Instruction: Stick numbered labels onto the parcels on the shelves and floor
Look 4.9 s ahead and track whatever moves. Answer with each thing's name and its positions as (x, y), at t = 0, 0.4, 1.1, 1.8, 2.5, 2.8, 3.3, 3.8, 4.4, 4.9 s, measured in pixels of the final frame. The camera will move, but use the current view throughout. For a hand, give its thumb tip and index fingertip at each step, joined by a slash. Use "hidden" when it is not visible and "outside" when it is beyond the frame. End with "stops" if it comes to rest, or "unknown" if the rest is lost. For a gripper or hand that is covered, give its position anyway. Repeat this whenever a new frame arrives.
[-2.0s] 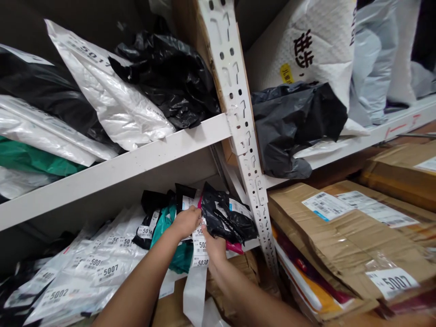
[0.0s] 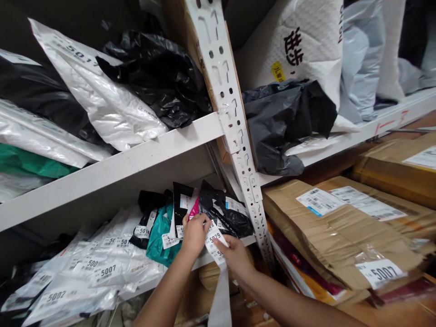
long strip of numbered labels: (220, 256) (234, 268) (249, 249) (232, 256) (235, 252) (236, 256) (236, 265) (238, 274) (238, 273) (242, 273)
white label 5029: (215, 239) (217, 251) (233, 241) (220, 237) (224, 227) (225, 229) (222, 240) (229, 239) (230, 234) (229, 234)
white label 5030: (219, 255) (232, 265) (247, 244) (227, 252) (229, 242) (231, 244) (230, 254) (237, 254) (236, 247) (234, 246)
left hand: (209, 221)/(211, 225) (207, 222)/(209, 222) (223, 226)/(225, 230) (217, 223)/(229, 213) (218, 218)/(224, 224) (222, 222)/(222, 224) (222, 221)/(224, 226) (234, 226)/(231, 226) (230, 227)/(227, 223) (229, 225)/(226, 222)
right hand: (213, 237)/(216, 245) (224, 249)/(236, 259) (239, 234)/(244, 239) (226, 242)/(234, 249) (230, 230)/(233, 240) (230, 230)/(226, 232) (228, 239)/(235, 249) (232, 237)/(236, 243) (233, 231)/(238, 237) (237, 240)/(250, 254)

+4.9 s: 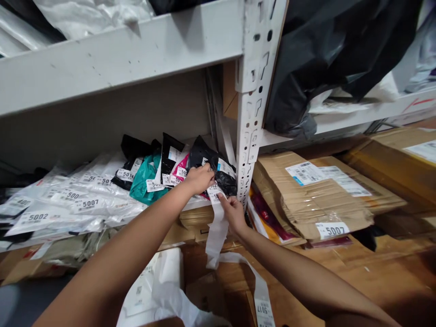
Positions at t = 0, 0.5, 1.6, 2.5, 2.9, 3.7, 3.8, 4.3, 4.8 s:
long strip of numbered labels: (218, 218) (216, 225) (228, 220) (229, 212) (224, 210) (221, 211) (220, 212) (222, 230) (227, 231)
white label 5030: (216, 198) hidden (234, 197) (229, 188) (225, 183) (220, 184) (220, 184) (221, 181) (202, 180)
left hand: (214, 181)/(212, 179) (214, 182)/(211, 180) (227, 193)/(228, 193) (209, 184)/(211, 185) (211, 182)/(215, 184) (215, 178)/(213, 182) (215, 179)/(213, 181) (214, 180)/(214, 173) (224, 181)/(226, 171)
right hand: (220, 194)/(228, 206) (215, 209)/(216, 217) (240, 196)/(229, 195) (225, 188)/(226, 187) (221, 179)/(224, 188) (221, 180)/(217, 186) (221, 180)/(217, 187) (222, 200)/(230, 214) (223, 193)/(229, 205)

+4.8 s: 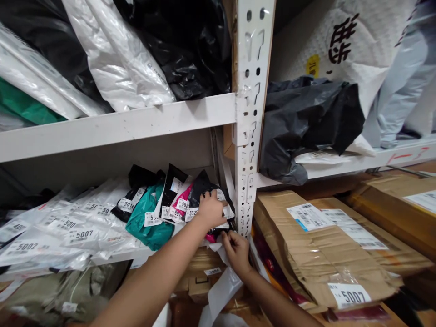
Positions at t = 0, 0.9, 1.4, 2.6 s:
long strip of numbered labels: (225, 283) (224, 281) (230, 267) (234, 268)
left hand: (224, 218)/(227, 206) (217, 221)/(224, 203) (204, 222)/(198, 198) (188, 277)/(197, 265)
right hand: (223, 233)/(229, 248) (211, 231)/(216, 238) (209, 210)/(222, 198) (211, 219)/(219, 201)

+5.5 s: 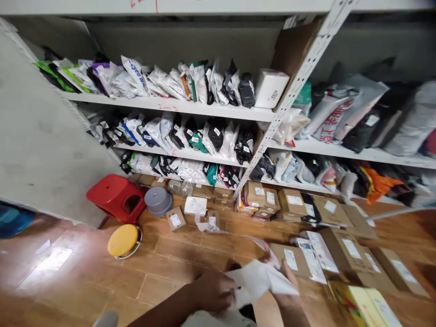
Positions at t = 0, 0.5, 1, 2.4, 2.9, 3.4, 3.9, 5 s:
long strip of numbered labels: (258, 282) outside outside outside outside outside outside hidden
left hand: (229, 298)/(231, 301) (167, 305)/(167, 315) (196, 312)/(192, 319) outside outside outside outside unknown
right hand: (280, 255)/(267, 250) outside outside outside outside outside outside unknown

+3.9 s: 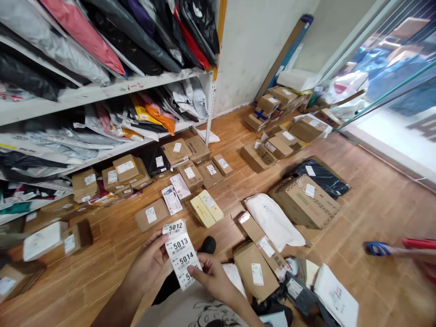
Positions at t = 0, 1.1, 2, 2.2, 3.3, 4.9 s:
long strip of numbered labels: (181, 254) (144, 316) (146, 322) (145, 297) (200, 222) hidden
white label 5016: hidden outside (150, 298) (148, 279) hidden hidden
white label 5017: hidden hidden outside (144, 314) hidden (219, 225)
left hand: (169, 235)/(169, 231) (116, 307)/(148, 286) outside outside/(149, 317) (201, 228)/(200, 234) unknown
right hand: (188, 267)/(184, 270) (142, 310)/(141, 299) (154, 259)/(156, 254) (148, 242)/(154, 241) (202, 226)/(202, 229) (219, 223)/(219, 223)

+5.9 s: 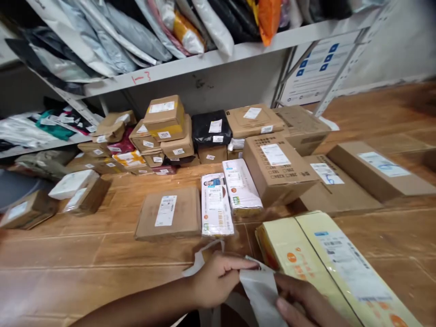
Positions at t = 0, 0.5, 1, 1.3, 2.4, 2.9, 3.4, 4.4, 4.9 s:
long strip of numbered labels: (259, 291) (225, 265) (234, 274) (235, 280) (209, 270) (209, 290) (203, 280) (212, 270) (214, 264)
flat brown cardboard box: (168, 214) (168, 214) (168, 214) (168, 214) (168, 214) (154, 224) stops
white label 5016: hidden (221, 235) (225, 243) (224, 247) (204, 212) (170, 247) (174, 238) (181, 222) (181, 222)
left hand: (248, 268)/(264, 270) (224, 248)/(227, 234) (230, 260)/(231, 241) (227, 255)/(224, 231) (210, 250)/(207, 260) (209, 278)/(204, 286) (217, 312)/(216, 317) (212, 265)/(211, 250) (214, 253)/(208, 233)

